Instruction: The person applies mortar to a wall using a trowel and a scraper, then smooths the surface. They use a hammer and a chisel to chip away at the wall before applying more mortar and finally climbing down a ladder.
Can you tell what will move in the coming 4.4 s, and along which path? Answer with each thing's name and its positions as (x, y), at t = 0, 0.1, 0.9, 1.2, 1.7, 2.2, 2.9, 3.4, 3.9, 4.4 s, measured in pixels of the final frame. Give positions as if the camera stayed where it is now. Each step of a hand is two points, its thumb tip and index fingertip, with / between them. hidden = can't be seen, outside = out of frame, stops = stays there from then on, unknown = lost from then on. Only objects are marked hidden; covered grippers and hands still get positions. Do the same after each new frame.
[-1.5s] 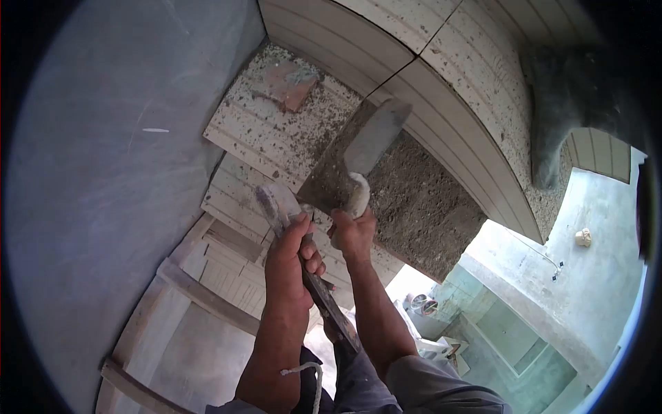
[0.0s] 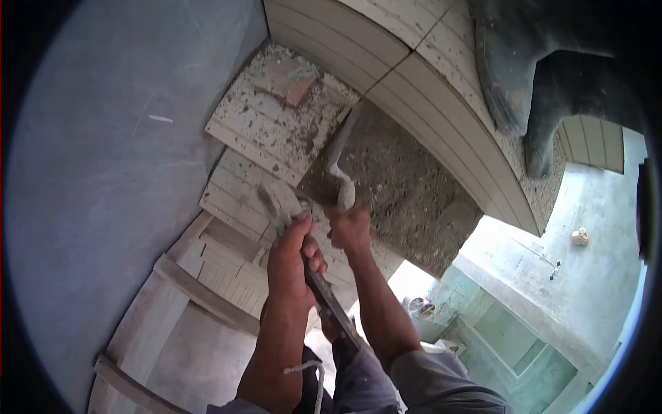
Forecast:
metal trowel with pale handle: (337, 160) (342, 158) (360, 154) (413, 188) (394, 189) (388, 161) (439, 352) outside (456, 413) (421, 367)
hammer with dark wooden handle: (307, 259) (310, 262) (310, 287) (320, 288) (303, 288) (296, 284) (308, 400) outside outside (455, 393)
left hand: (303, 214)/(310, 226) (307, 215)/(313, 227) (295, 237)/(304, 249) (299, 232)/(308, 242) (273, 232)/(284, 242) (282, 235)/(292, 245) (265, 375)/(289, 367) outside outside outside/(247, 413)
right hand: (332, 209)/(336, 212) (337, 207)/(343, 207) (369, 196)/(386, 191) (418, 230)/(433, 226) (416, 235)/(433, 224) (420, 188)/(438, 176) (435, 394)/(424, 387) outside outside (443, 392)/(447, 385)

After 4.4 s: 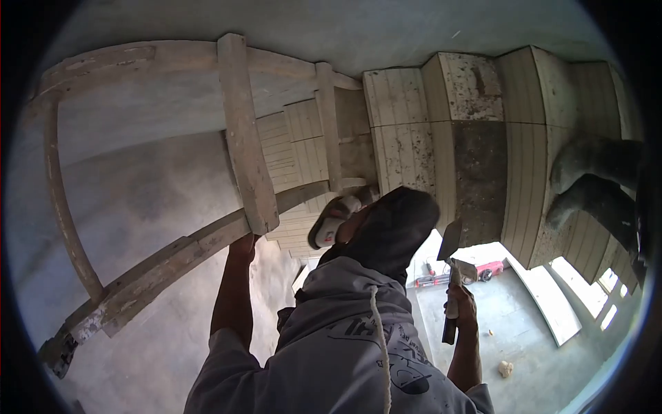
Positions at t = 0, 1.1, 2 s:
metal trowel with pale handle: (452, 257) (427, 224) (367, 276)
hammer with dark wooden handle: (454, 300) (409, 250) (341, 284)
left hand: (258, 229)/(252, 216) (268, 202)/(269, 183) (270, 225)/(287, 205)
right hand: (453, 288)/(450, 292) (395, 250)/(399, 248) (337, 280)/(339, 279)

